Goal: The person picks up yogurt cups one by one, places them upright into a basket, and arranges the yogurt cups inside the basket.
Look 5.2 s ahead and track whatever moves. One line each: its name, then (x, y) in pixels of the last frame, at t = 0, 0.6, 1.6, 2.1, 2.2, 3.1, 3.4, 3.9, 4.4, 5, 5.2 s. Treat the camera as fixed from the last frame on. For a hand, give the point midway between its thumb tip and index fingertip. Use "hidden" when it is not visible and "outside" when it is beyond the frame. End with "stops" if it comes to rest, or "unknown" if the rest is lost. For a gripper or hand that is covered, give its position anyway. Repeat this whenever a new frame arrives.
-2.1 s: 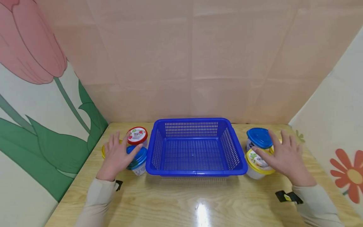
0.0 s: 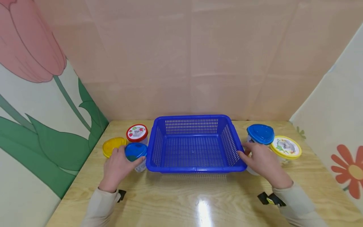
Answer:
yogurt cup with blue lid: (137, 156) (137, 156) (134, 156) (132, 152) (132, 151) (130, 138) (132, 134) (136, 127) (147, 123) (159, 121) (162, 124)
left hand: (140, 153) (141, 151) (137, 150) (134, 146) (134, 145) (133, 134) (134, 128) (138, 122) (148, 117) (161, 116) (165, 118)

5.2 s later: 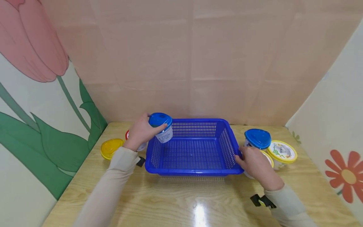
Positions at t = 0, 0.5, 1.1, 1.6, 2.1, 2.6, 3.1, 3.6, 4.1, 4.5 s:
yogurt cup with blue lid: (162, 127) (167, 129) (169, 130) (169, 134) stops
left hand: (164, 121) (171, 123) (173, 125) (173, 127) (173, 127) (172, 127) (171, 127) (168, 130) (161, 131) (154, 134)

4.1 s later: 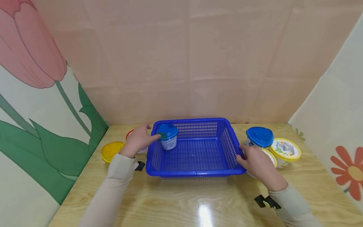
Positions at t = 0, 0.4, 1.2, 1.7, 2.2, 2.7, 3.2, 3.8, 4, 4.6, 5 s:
left hand: (161, 132) (154, 136) (131, 142) (122, 145) (120, 147) (122, 149) (121, 150) (121, 150) (121, 150) (121, 148) (122, 147)

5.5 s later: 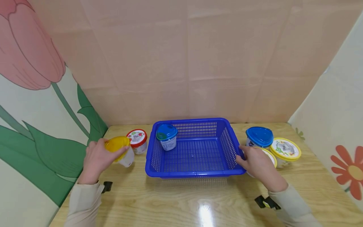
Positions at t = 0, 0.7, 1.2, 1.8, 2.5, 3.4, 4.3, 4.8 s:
yogurt cup with yellow lid: (121, 151) (126, 144) (134, 138) (144, 137) (152, 137) (158, 141) (162, 146) (164, 149)
left hand: (123, 144) (129, 137) (136, 132) (147, 130) (156, 130) (163, 133) (167, 138) (169, 142)

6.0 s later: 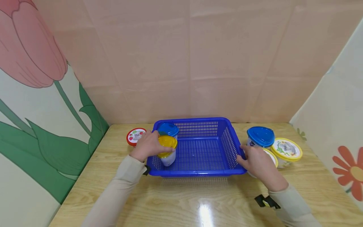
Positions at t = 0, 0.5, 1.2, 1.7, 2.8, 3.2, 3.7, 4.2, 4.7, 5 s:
left hand: (173, 145) (173, 147) (174, 149) (173, 151) (173, 153) (172, 153) (172, 153) (169, 148) (147, 137) (136, 139)

